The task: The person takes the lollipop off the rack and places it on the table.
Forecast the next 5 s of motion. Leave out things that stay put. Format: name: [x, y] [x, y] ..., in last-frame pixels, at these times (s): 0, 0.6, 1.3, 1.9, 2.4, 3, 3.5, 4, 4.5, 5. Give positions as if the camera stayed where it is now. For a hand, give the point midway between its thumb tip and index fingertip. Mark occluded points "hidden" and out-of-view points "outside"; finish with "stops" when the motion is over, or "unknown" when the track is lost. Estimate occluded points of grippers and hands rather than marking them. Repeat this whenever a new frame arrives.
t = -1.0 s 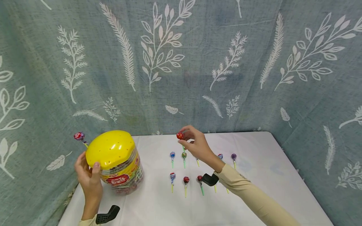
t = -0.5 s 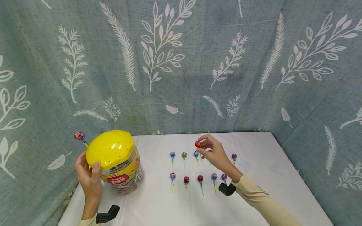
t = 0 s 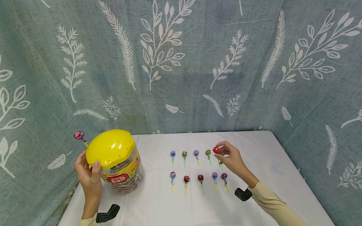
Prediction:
red lollipop with green stick: [217, 151] [232, 169] [233, 175] stops
right hand: [208, 151] [224, 169] [227, 174] [228, 170] [212, 158] [188, 143] [164, 134] [136, 128] [103, 132] [77, 137]

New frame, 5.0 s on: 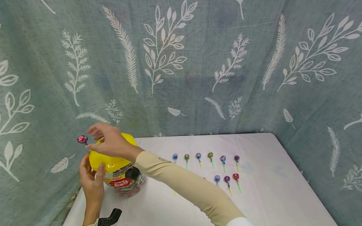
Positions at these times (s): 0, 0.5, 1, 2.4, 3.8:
purple and pink lollipop with yellow stick: [83, 140] [83, 141] [83, 139] [138, 133] [215, 142]
right hand: [81, 140] [76, 142] [78, 139] [132, 133] [206, 142]

